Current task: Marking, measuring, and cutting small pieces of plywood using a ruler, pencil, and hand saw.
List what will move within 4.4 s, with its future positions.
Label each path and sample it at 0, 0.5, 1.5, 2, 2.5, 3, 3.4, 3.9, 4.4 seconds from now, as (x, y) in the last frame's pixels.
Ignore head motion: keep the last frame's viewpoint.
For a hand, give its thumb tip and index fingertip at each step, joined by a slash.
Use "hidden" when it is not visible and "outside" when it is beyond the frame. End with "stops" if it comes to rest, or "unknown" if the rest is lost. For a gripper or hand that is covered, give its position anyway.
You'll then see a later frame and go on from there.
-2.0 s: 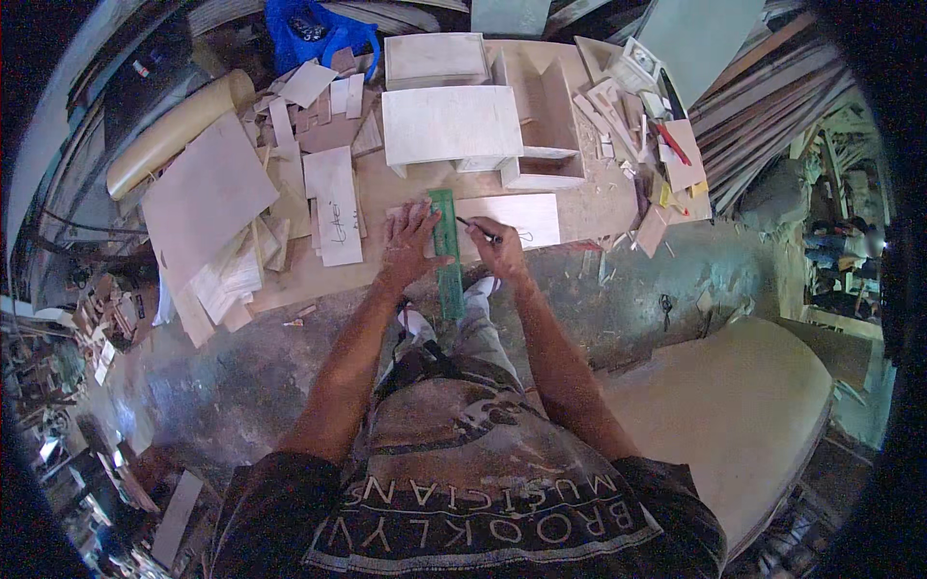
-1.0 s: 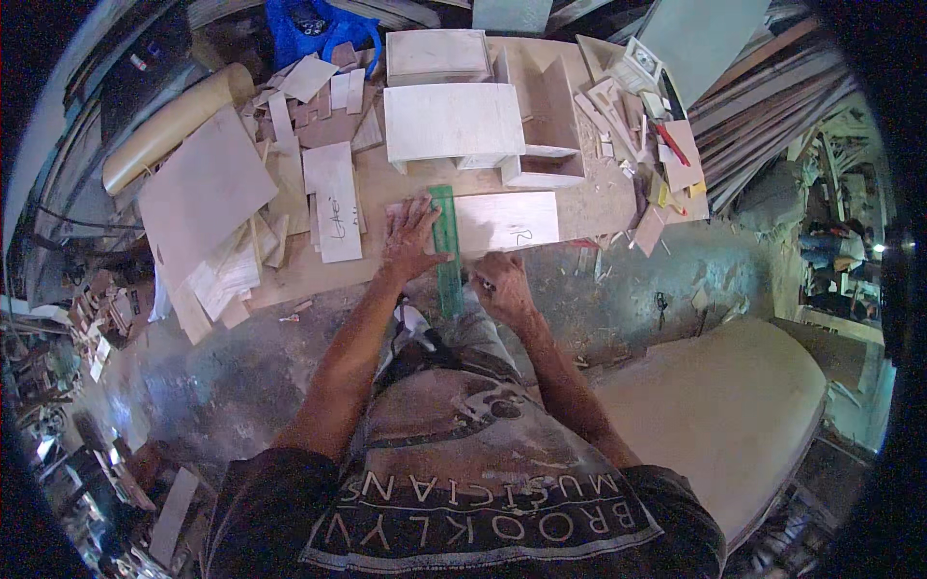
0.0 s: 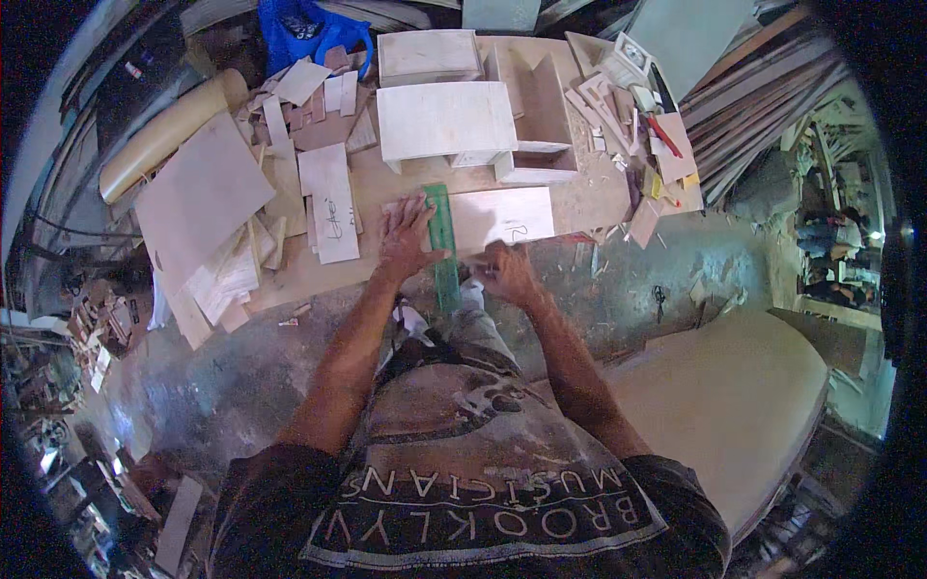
green ruler: (442, 249) (450, 249) (594, 136) (601, 127) stops
black pen: (479, 263) (468, 277) (609, 159) (620, 159) stops
plywood strip marked R: (468, 220) (479, 222) (492, 247) (548, 231) (551, 204) (560, 197) stops
left hand: (446, 257)/(431, 205) (447, 250)/(432, 201) (452, 285)/(446, 229) (513, 269)/(502, 222) (488, 217)/(480, 203) (499, 203)/(492, 199) (500, 198)/(497, 195) (505, 202)/(502, 201) (505, 206)/(498, 202)
right hand: (476, 267)/(475, 255) (458, 282)/(462, 269) (605, 163)/(606, 158) (600, 242)/(591, 219) (617, 210)/(614, 202) (626, 205)/(622, 197) stops

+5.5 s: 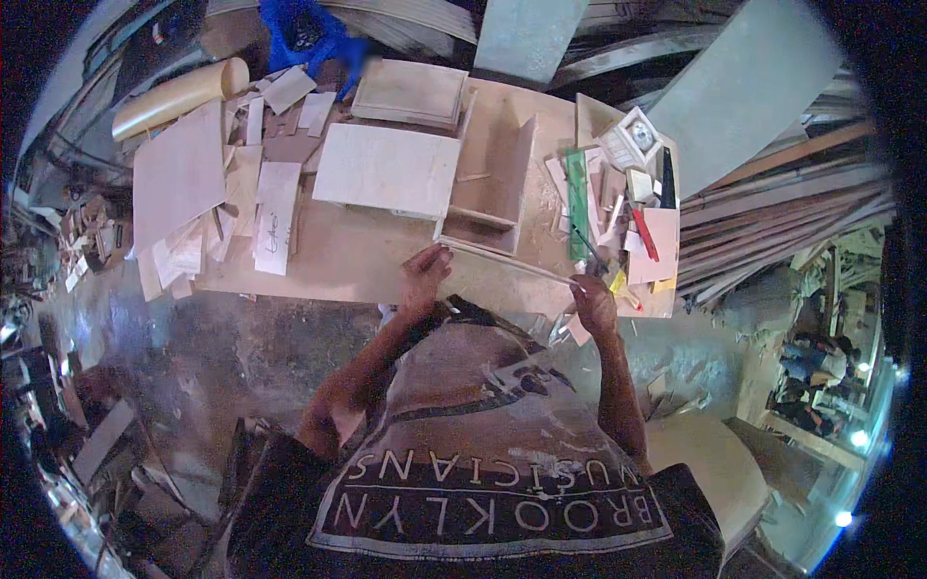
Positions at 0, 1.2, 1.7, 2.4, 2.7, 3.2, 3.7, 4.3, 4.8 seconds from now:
plywood strip marked R: (507, 263) (497, 272) (498, 273) (498, 274) (499, 274) (498, 274) (497, 281) (466, 297) (428, 278)
left hand: (445, 257)/(442, 247) (414, 258)/(424, 253) (415, 260)/(423, 253) (414, 259)/(423, 253) (414, 261)/(422, 254) (420, 262)/(426, 254) (406, 257)/(414, 265) (385, 303)/(380, 286) (350, 283)/(346, 270)
right hand: (573, 286)/(574, 279) (572, 297)/(568, 285) (571, 299)/(566, 286) (571, 301)/(565, 288) (572, 299)/(567, 284) (572, 297)/(566, 284) (571, 310)/(565, 295) (537, 329)/(543, 290) (495, 318)/(507, 278)

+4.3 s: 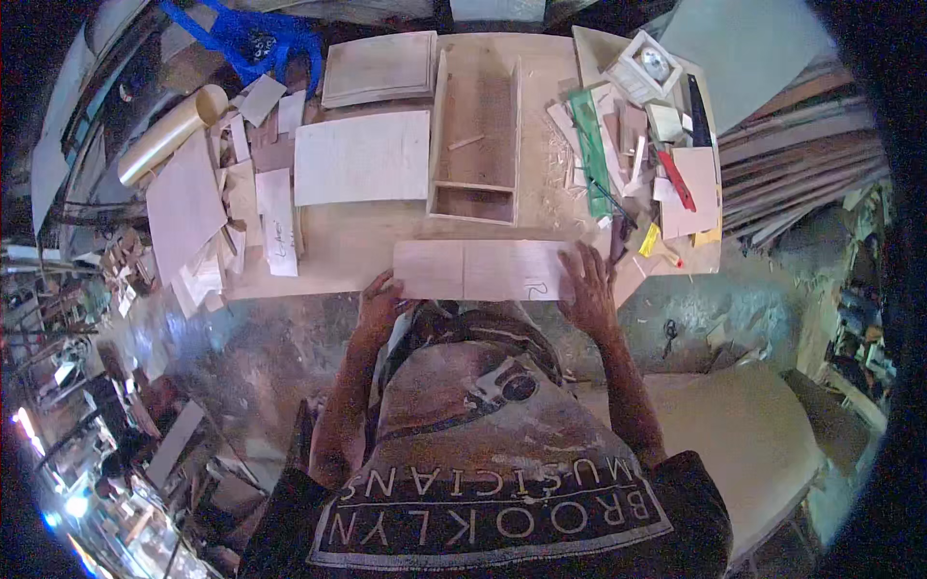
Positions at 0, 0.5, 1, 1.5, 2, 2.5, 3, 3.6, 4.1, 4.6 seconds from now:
plywood strip marked R: (482, 271) (443, 254) (442, 252) (563, 341) (693, 318) (683, 272) (662, 287) (648, 251) (641, 248) (692, 257)
hand saw with yellow handle: (702, 136) (702, 136) (702, 136) (702, 136) (702, 136) (702, 136) (699, 150) (689, 136) (719, 139) (787, 226)
left hand: (400, 287)/(396, 269) (368, 270)/(363, 257) (382, 283)/(373, 231) (501, 373)/(498, 316) (645, 251)/(639, 238) (630, 276)/(626, 262) (604, 307)/(601, 300) (584, 266)/(580, 258) (583, 271)/(581, 254) (653, 266)/(644, 251)
right hand: (564, 297)/(565, 255) (519, 288)/(525, 245) (503, 276)/(525, 235) (630, 332)/(634, 324) (743, 348)/(730, 353) (735, 261)/(729, 267) (694, 211)/(689, 203) (695, 195)/(697, 165) (743, 184)/(744, 162) (786, 275)/(785, 261)

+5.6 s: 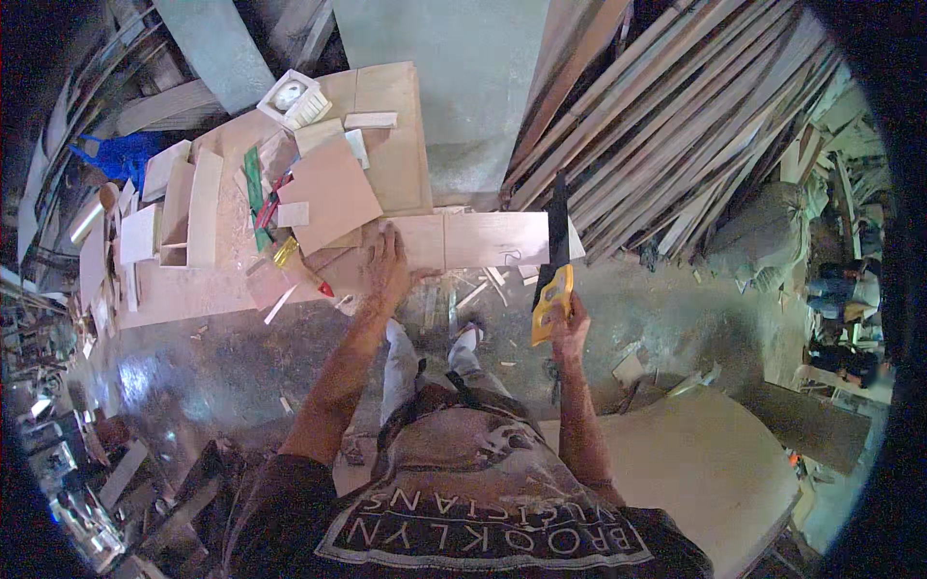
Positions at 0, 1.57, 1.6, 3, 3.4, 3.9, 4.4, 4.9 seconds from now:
hand saw with yellow handle: (558, 253) (439, 278) (440, 278) (439, 286) (449, 287) (441, 292) stops
left hand: (433, 267)/(404, 227) (428, 214)/(425, 201) stops
right hand: (556, 301)/(557, 298) (449, 355)/(463, 335) (449, 357)/(463, 336) (448, 377)/(460, 355) (462, 366)/(480, 345) (459, 374)/(470, 354) stops

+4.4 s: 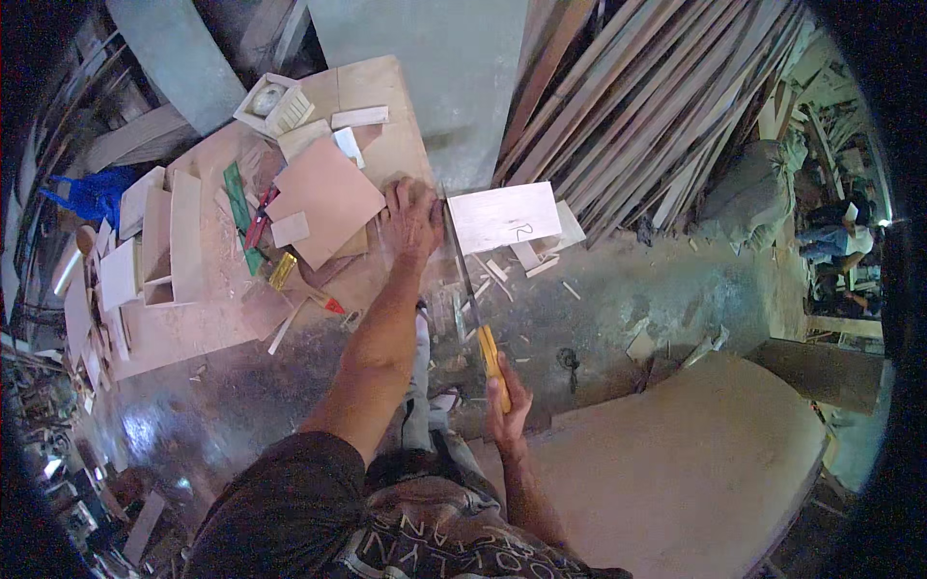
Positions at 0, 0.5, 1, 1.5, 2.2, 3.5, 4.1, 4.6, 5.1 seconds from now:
hand saw with yellow handle: (471, 294) (467, 290) (470, 288) (469, 275) (466, 273) (467, 230) (459, 290) (466, 273) (462, 225)
right hand: (492, 373)/(504, 348) (490, 376)/(502, 352) (494, 372)/(506, 347) (491, 362)/(505, 337) (492, 348)/(497, 330) (481, 320)/(491, 299) (477, 366)/(489, 340) (482, 349)/(493, 330) (478, 312)/(486, 293)

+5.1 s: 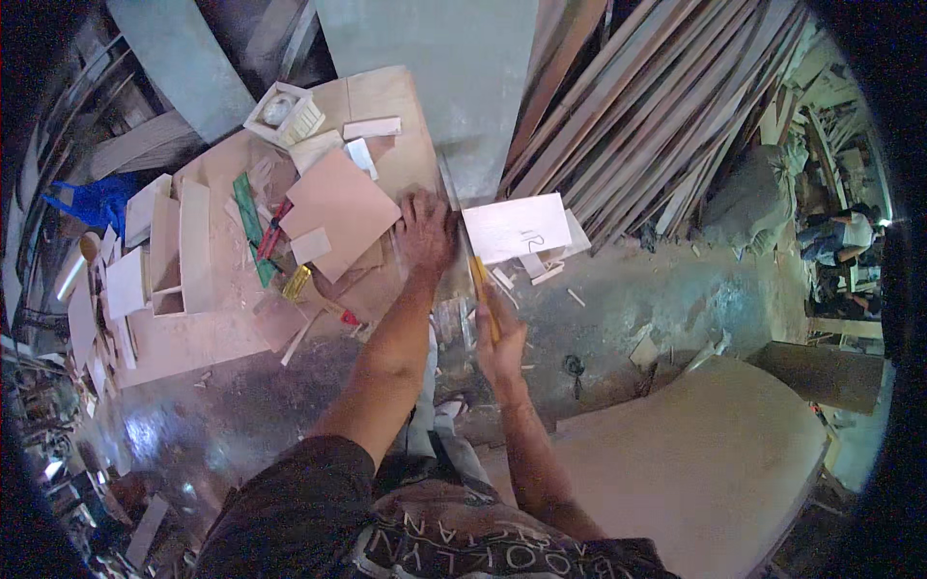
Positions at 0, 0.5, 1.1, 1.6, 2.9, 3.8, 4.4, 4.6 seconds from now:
hand saw with yellow handle: (465, 236) (461, 282) (468, 251) (468, 246) (469, 301) (472, 295) (465, 269) (476, 297)
right hand: (483, 322)/(490, 303) (486, 359)/(492, 338) (491, 336)/(495, 318) (479, 337)/(484, 318) (491, 370)/(493, 348) (494, 363)/(497, 342) (486, 353)/(493, 331) (497, 365)/(501, 346)

